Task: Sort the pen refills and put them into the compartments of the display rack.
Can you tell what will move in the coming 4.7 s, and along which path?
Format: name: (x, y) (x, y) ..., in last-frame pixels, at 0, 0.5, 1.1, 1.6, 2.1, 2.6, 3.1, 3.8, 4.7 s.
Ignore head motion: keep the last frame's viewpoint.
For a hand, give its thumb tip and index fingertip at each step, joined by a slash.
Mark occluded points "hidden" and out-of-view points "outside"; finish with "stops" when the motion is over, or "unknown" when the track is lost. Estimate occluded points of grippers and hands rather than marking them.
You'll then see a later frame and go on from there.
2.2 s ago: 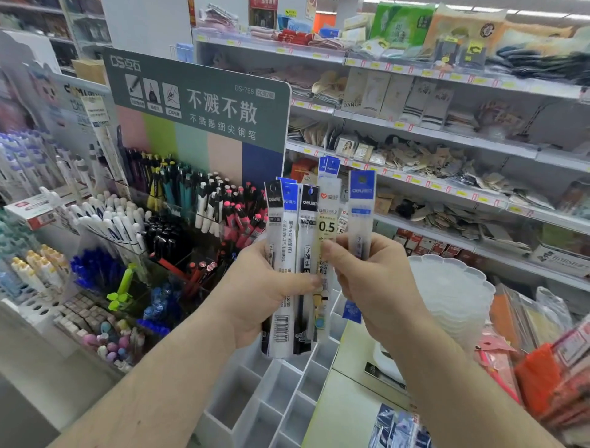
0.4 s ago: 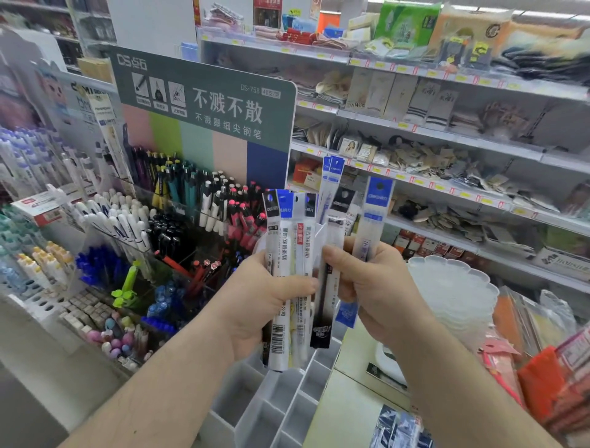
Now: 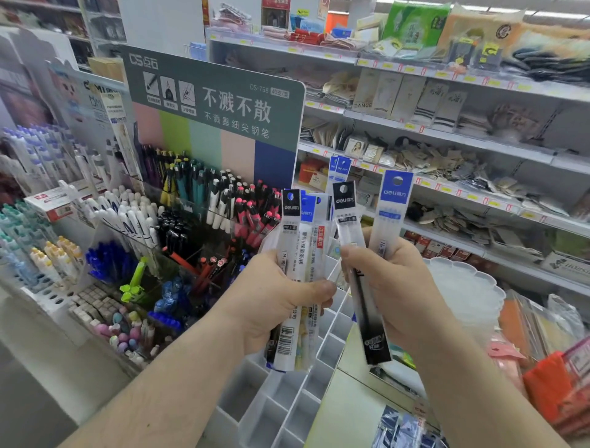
bunch of packaged pen refills: (297, 277) (315, 286) (301, 284) (299, 290) (273, 281) (222, 269) (221, 264) (252, 261) (313, 275)
blue Deli refill pack: (383, 240) (363, 245) (399, 255) (383, 255) (358, 248) (346, 213) (348, 225) (303, 237) (391, 262)
black Deli refill pack: (360, 272) (349, 275) (373, 278) (346, 277) (321, 266) (303, 228) (297, 250) hidden (297, 226)
left hand: (329, 294)/(319, 266) (340, 309)/(352, 270) (333, 297)/(318, 265) (329, 291)/(319, 266) (307, 281)/(298, 252) (255, 249)/(245, 237) (257, 243)/(243, 230) (284, 244)/(274, 232) (334, 284)/(339, 263)
right hand: (338, 249)/(337, 249) (310, 255)/(313, 245) (379, 223)/(361, 246) (354, 232)/(341, 250) (327, 236)/(330, 264) (318, 203)/(318, 222) (327, 216)/(330, 241) (281, 246)/(297, 260) (353, 255)/(356, 262)

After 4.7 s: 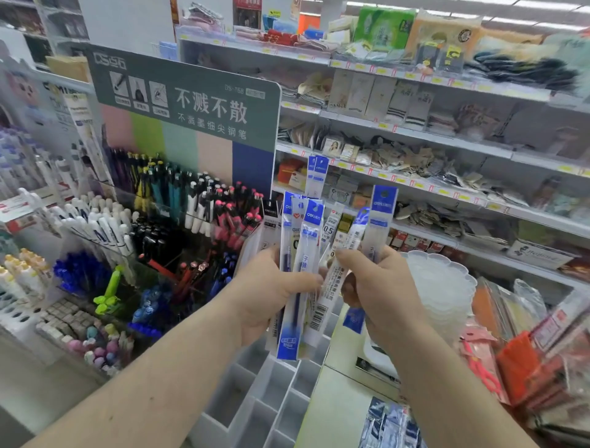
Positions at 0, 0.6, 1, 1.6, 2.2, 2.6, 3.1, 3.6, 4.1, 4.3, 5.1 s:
bunch of packaged pen refills: (296, 274) (299, 272) (291, 270) (296, 272) (298, 276) (296, 278) (290, 280) (292, 291) (260, 247) (266, 253) (288, 269)
blue Deli refill pack: (371, 257) (371, 264) (326, 270) (328, 282) (356, 280) (336, 286) (330, 291) (334, 305) (366, 182) (346, 170) (318, 186)
yellow-label 0.5 refill pack: hidden (288, 262) (287, 263) (291, 268) (295, 276) (295, 277) (293, 279) (297, 289) (262, 248) (270, 253) (287, 268)
left hand: (317, 282)/(322, 260) (316, 284)/(309, 259) (322, 277)/(308, 254) (338, 270)/(317, 256) (325, 288)/(316, 265) (324, 284)/(316, 265) (322, 282)/(315, 265) (330, 293)/(325, 278) (285, 239)/(281, 230) (292, 243)/(286, 236) (316, 270)/(307, 259)
right hand: (335, 252)/(338, 259) (364, 244)/(350, 257) (327, 249)/(308, 253) (326, 265)/(315, 270) (353, 255)/(340, 259) (333, 260)/(322, 257) (322, 270)/(317, 268) (324, 294)/(316, 291) (356, 182)/(357, 186) (336, 167)/(338, 175) (320, 189)/(333, 199)

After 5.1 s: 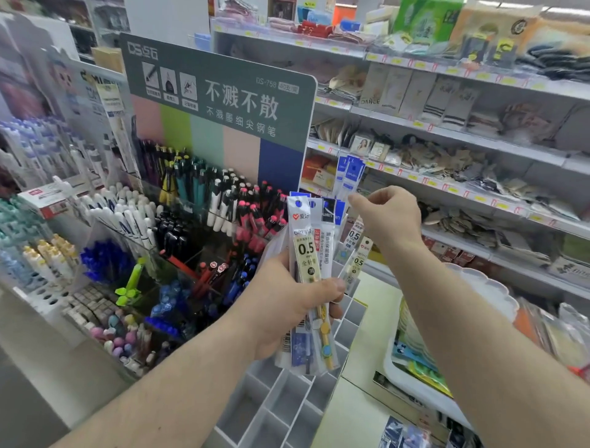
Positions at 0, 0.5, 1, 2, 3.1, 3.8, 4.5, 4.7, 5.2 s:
bunch of packaged pen refills: (312, 280) (312, 292) (316, 287) (317, 295) (327, 301) (327, 296) (322, 292) (319, 286) (334, 300)
yellow-label 0.5 refill pack: (312, 280) (339, 296) (420, 269) (373, 268) (373, 268) (373, 268) (373, 268) (373, 268) hidden
gray-blue 0.5 refill pack: hidden hidden (324, 285) (341, 296) (397, 295) (404, 285) (416, 293) (430, 287) (398, 280)
small bundle of blue refill packs: hidden hidden hidden hidden (363, 316) (370, 309) (375, 314) (383, 309) (368, 314)
left hand: (342, 284)/(333, 271) (348, 315)/(356, 277) (336, 297)/(338, 270) (357, 316)/(354, 279) (340, 327)/(351, 297) (345, 304)/(352, 286) (342, 300)/(347, 291) (336, 289)/(341, 272) (376, 356)/(363, 304)
right hand: (350, 192)/(364, 205) (323, 274)/(318, 270) (415, 262)/(407, 274) (334, 280)/(332, 281) (364, 283)/(363, 282) (360, 285)/(359, 287) (380, 290)/(377, 297) (387, 289)/(386, 296) (358, 283)/(352, 283)

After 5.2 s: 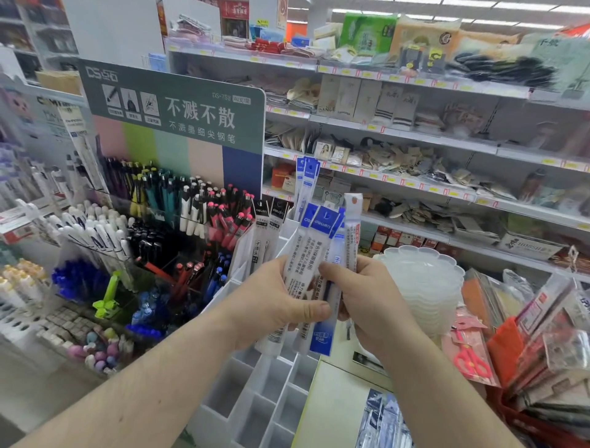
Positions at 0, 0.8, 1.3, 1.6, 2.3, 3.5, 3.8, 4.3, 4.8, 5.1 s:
bunch of packaged pen refills: (300, 277) (301, 274) (301, 285) (300, 283) (295, 275) (289, 266) (297, 269) (269, 243) (261, 245) (262, 246)
gray-blue 0.5 refill pack: (351, 254) (350, 257) (373, 250) (387, 249) (370, 247) (351, 245) (360, 251) (388, 231) (358, 169) (333, 164)
small bundle of blue refill packs: (330, 286) (326, 281) (339, 283) (342, 286) (332, 282) (321, 275) (322, 278) (341, 235) (334, 184) (315, 183)
left hand: (337, 316)/(325, 279) (314, 298)/(314, 277) (310, 297)/(323, 277) (319, 283)/(322, 269) (315, 282)/(316, 264) (308, 267)/(318, 261) (323, 276)/(326, 271) (293, 250)/(293, 247) (284, 255)/(286, 248) (284, 255)/(286, 249)
right hand: (319, 261)/(314, 262) (300, 260)/(308, 247) (326, 255)/(327, 249) (337, 255)/(331, 246) (319, 266)/(322, 254) (323, 239)/(314, 241) (320, 242)/(313, 249) (348, 225)/(356, 233) (342, 172)/(344, 181) (323, 169)/(326, 177)

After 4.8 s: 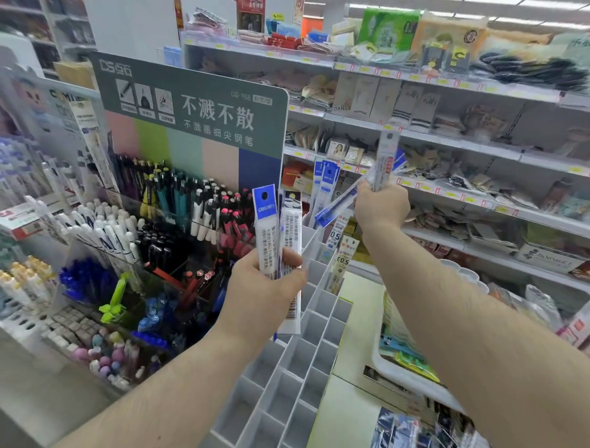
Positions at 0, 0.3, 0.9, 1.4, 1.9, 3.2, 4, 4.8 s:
bunch of packaged pen refills: (277, 259) (278, 259) (287, 262) (298, 266) (312, 271) (301, 263) (311, 297) (359, 412)
gray-blue 0.5 refill pack: (381, 176) (353, 169) (336, 195) (390, 266) (358, 272) (358, 224) (337, 235) (337, 235)
small bundle of blue refill packs: (355, 192) (335, 189) (319, 189) stops
pair of blue refill packs: hidden hidden hidden hidden hidden hidden (319, 304) (383, 425)
white refill pack with black top: (291, 265) (290, 262) (297, 266) (308, 268) (322, 264) (310, 263) (340, 296) (412, 376)
left hand: (301, 269)/(305, 264) (301, 269)/(305, 265) (304, 275)/(306, 271) (314, 280)/(318, 277) (351, 309)/(327, 279) (323, 298)/(314, 274) (347, 318)/(346, 295) (375, 398)/(396, 395)
right hand: (364, 179)/(365, 187) (343, 174)/(345, 182) (316, 201)/(323, 211) (367, 265)/(355, 258) (344, 283)/(334, 269) (359, 223)/(353, 226) (344, 270)/(318, 293) (372, 380)/(375, 382)

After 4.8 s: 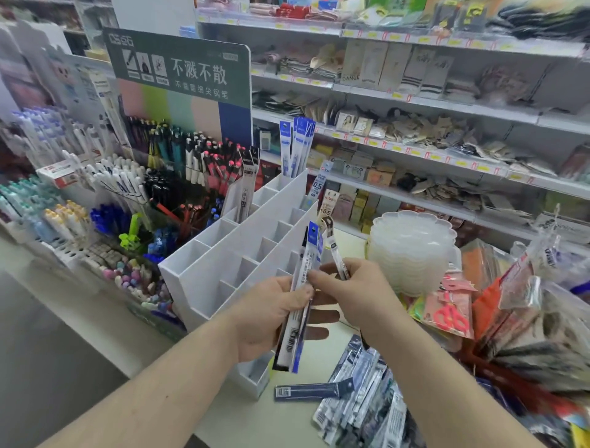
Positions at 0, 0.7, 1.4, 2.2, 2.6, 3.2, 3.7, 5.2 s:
bunch of packaged pen refills: (300, 297) (288, 288) (283, 283) (224, 202) (230, 210) (230, 210) (236, 213) (261, 157)
pair of blue refill packs: (307, 296) (329, 283) (298, 273) (327, 140) (308, 133) (298, 144) (280, 138) hidden
white refill pack with black top: (342, 272) (361, 269) (342, 262) (351, 152) (324, 127) (308, 153) (307, 206) (256, 155)
left hand: (312, 288)/(330, 289) (301, 268)/(309, 274) (296, 261)/(308, 273) (230, 176)/(248, 185) (242, 188)/(254, 195) (240, 186)/(258, 193) (244, 197)/(267, 193) (211, 193)/(215, 172)
right hand: (309, 273)/(315, 278) (332, 258)/(331, 260) (312, 251)/(315, 256) (332, 139)/(329, 145) (310, 124)/(311, 143) (293, 157)/(300, 170) (307, 188)/(270, 192) (272, 155)/(262, 154)

